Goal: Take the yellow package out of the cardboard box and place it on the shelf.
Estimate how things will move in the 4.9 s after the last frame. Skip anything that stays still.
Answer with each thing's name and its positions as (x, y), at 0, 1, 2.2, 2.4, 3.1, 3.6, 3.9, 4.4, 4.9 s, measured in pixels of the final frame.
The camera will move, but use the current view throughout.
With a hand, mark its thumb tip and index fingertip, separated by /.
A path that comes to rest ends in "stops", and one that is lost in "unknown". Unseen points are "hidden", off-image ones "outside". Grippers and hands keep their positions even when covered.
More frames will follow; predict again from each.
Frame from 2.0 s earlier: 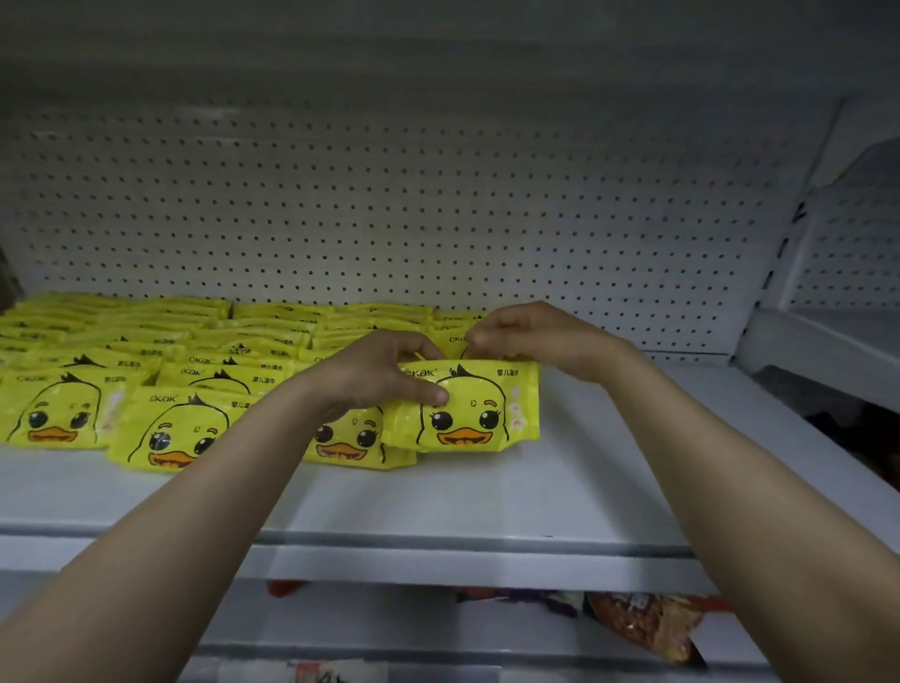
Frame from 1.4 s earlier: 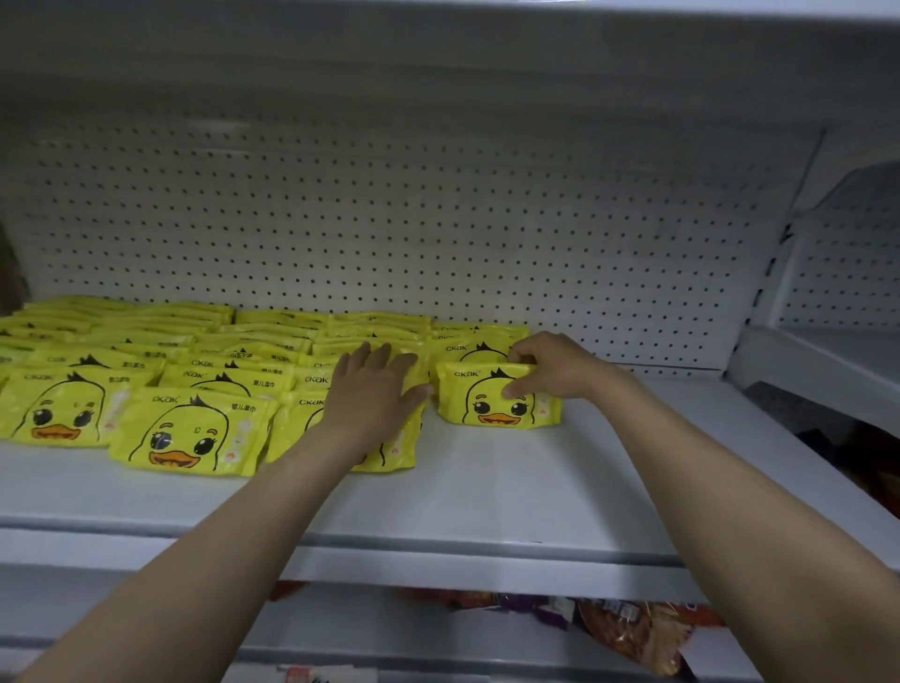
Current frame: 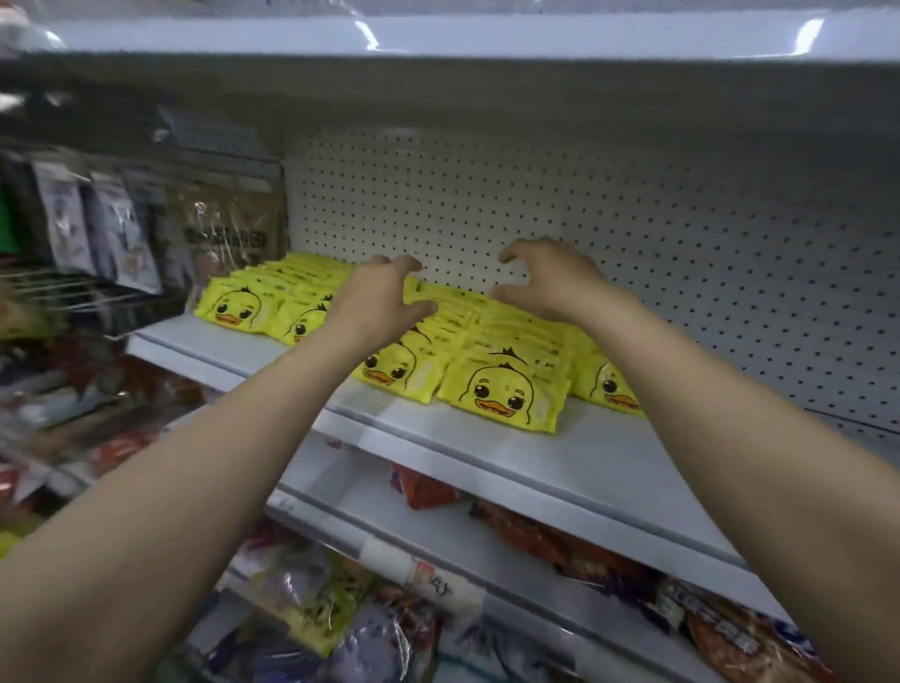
yellow duck package: hidden hidden outside outside outside outside outside (92, 491) (387, 422)
yellow duck package: hidden hidden outside outside outside outside (24, 577) (238, 533) (515, 442)
left hand: (435, 305)/(416, 265) outside outside outside outside outside outside (117, 525)/(157, 491) (390, 438)/(418, 419)
right hand: (490, 291)/(501, 257) outside outside outside outside (16, 571)/(44, 575) (57, 558)/(77, 577) (240, 555)/(290, 539) (524, 455)/(550, 442)

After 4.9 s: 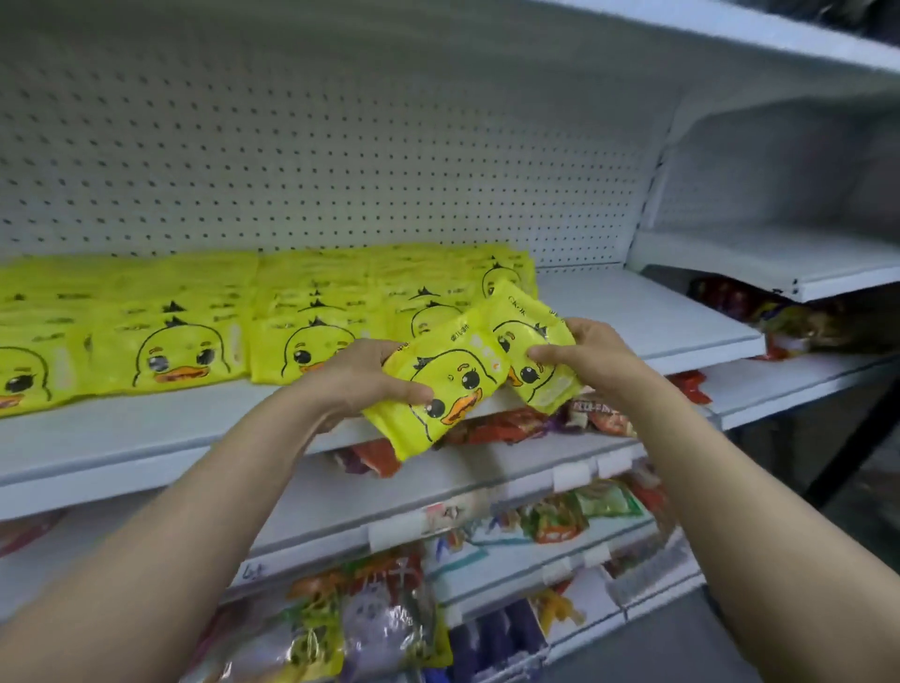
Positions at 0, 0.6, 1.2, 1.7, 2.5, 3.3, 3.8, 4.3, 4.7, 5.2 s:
yellow duck package: (439, 384) (515, 327) (570, 299) (581, 287) (550, 290) (547, 294) (566, 298) stops
yellow duck package: (532, 348) (534, 294) (538, 275) (556, 257) (556, 257) hidden hidden hidden hidden hidden
left hand: (433, 401)/(432, 375) (501, 334)/(495, 309) (538, 307)/(519, 285) (530, 270)/(524, 269) (496, 319)/(466, 276) (487, 316)/(453, 273) (265, 352)/(207, 289) outside unknown
right hand: (528, 357)/(534, 340) (529, 301)/(530, 289) (521, 265)/(517, 255) (554, 279)/(554, 272) (518, 291)/(512, 277) (508, 307)/(500, 264) (338, 298)/(333, 262) outside unknown

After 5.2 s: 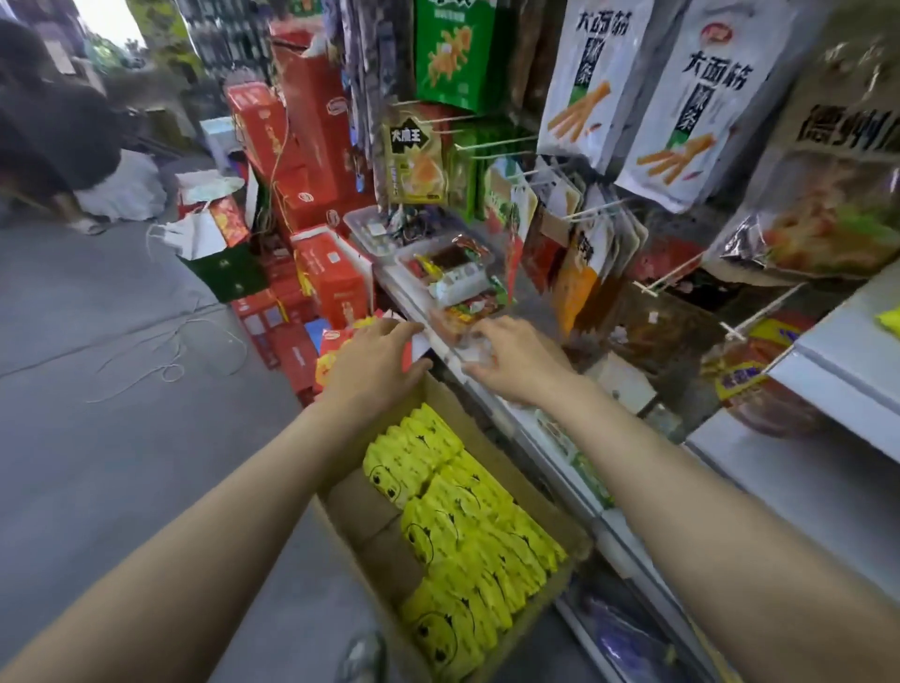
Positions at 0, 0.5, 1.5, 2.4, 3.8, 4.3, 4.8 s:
yellow duck package: (390, 477) (390, 477) (390, 480) (509, 498) hidden hidden hidden
yellow duck package: (423, 534) (423, 534) (414, 529) (555, 547) hidden hidden hidden
left hand: (428, 361)/(419, 325) (398, 454)/(399, 436) (382, 478)/(381, 469) (500, 461)/(490, 475) unknown
right hand: (463, 361)/(475, 332) (431, 478)/(448, 472) (422, 529)/(430, 526) (584, 557)/(576, 558) unknown

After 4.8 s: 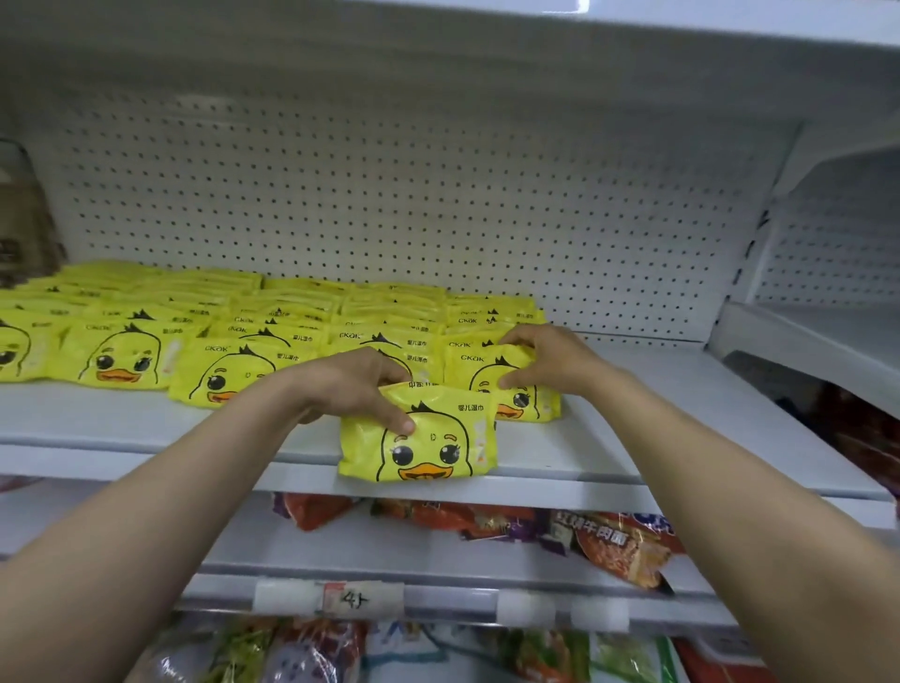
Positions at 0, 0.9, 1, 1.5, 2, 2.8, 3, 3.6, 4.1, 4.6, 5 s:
yellow duck package: (419, 434) (458, 370) (458, 367) (519, 359) (624, 342) (584, 328) (581, 326) (579, 325) (585, 331) (585, 331) hidden
yellow duck package: (506, 384) (487, 394) (487, 394) (487, 394) (487, 394) (487, 394) (487, 394) (487, 394) (487, 394) (487, 394) hidden
left hand: (417, 434)/(413, 401) (444, 343)/(434, 325) (448, 332)/(435, 325) (517, 315)/(505, 311) (556, 343)/(536, 309) (563, 341)/(530, 323) (560, 339)/(530, 323) (558, 339)/(529, 322) (510, 316)/(486, 290) (155, 367)/(113, 321) outside
right hand: (498, 386)/(500, 344) (484, 352)/(485, 336) (490, 346)/(498, 341) (521, 369)/(528, 344) (617, 349)/(627, 329) (576, 331)/(578, 306) (574, 327)/(574, 302) (574, 327)/(578, 301) (544, 304)/(549, 271) (265, 329)/(278, 279) outside

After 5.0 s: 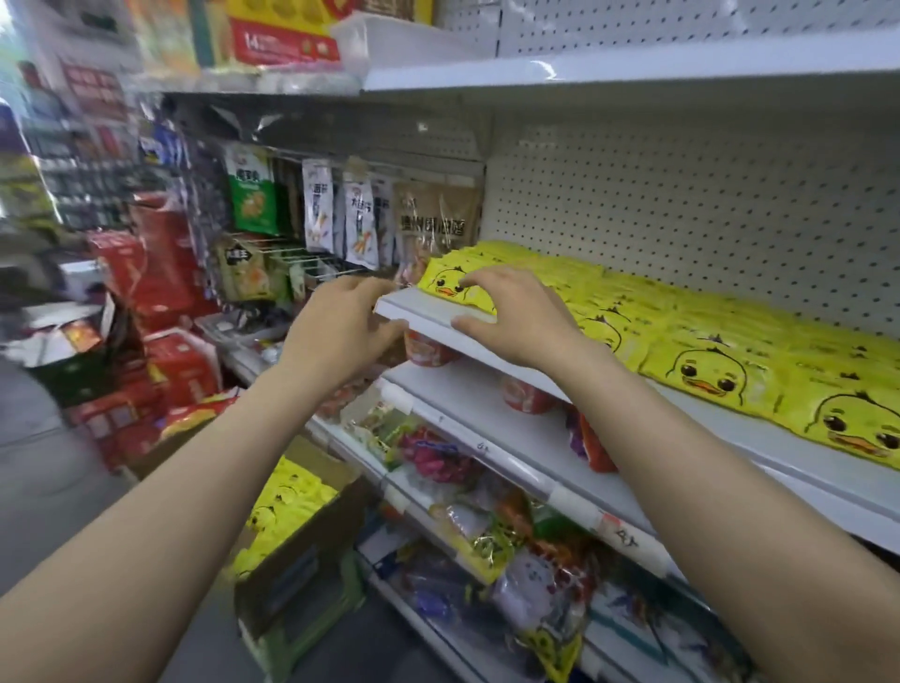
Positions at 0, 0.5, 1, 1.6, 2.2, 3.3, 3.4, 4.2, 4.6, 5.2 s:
yellow duck package: hidden (230, 481) (230, 481) (230, 481) (230, 481) (237, 445) (249, 437) (461, 414) (637, 392) (876, 441)
yellow duck package: hidden (265, 514) (265, 514) (265, 514) (265, 514) (278, 443) (292, 441) (504, 423) (760, 387) outside
left hand: (404, 323)/(389, 285) (278, 277)/(270, 251) (228, 275)/(224, 263) (234, 393)/(240, 388) (223, 476)/(238, 460) (236, 443)/(227, 436) (247, 434)/(239, 428) (449, 431)/(461, 412) (623, 392)/(647, 363) (865, 430)/(887, 396)
right hand: (454, 318)/(462, 282) (304, 269)/(312, 240) (244, 269)/(252, 249) (249, 393)/(266, 389) (257, 502)/(278, 495) (289, 436)/(295, 446) (310, 435)/(311, 438) (512, 444)/(550, 441) (768, 418)/(812, 414) outside

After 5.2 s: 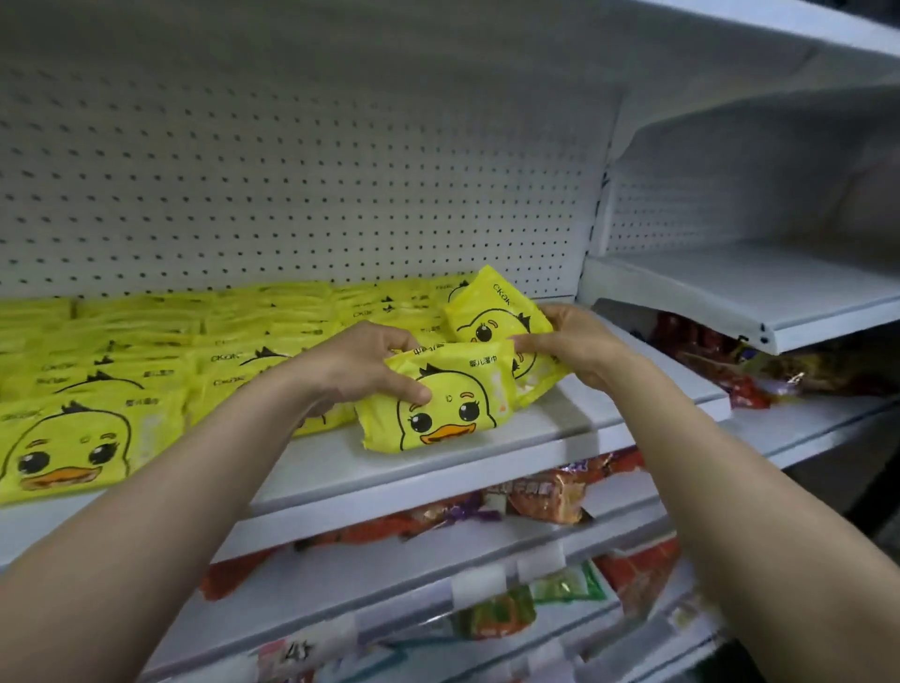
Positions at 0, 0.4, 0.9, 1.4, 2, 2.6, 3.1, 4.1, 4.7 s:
yellow duck package: (439, 399) (500, 377) (518, 345) (534, 331) (535, 311) (509, 312) (512, 310) (471, 409) hidden
yellow duck package: (506, 331) (547, 322) (513, 298) (602, 267) (602, 267) (602, 267) (602, 267) hidden hidden
left hand: (428, 398)/(425, 350) (487, 381)/(477, 358) (488, 353)/(474, 331) (499, 333)/(481, 316) (465, 321)/(433, 302) (467, 324)/(433, 312) (457, 315)/(419, 309) unknown
right hand: (509, 348)/(509, 327) (528, 337)/(522, 321) (486, 316)/(469, 286) (499, 294)/(482, 290) (520, 324)/(510, 302) (490, 323)/(478, 288) (486, 315)/(477, 277) outside unknown

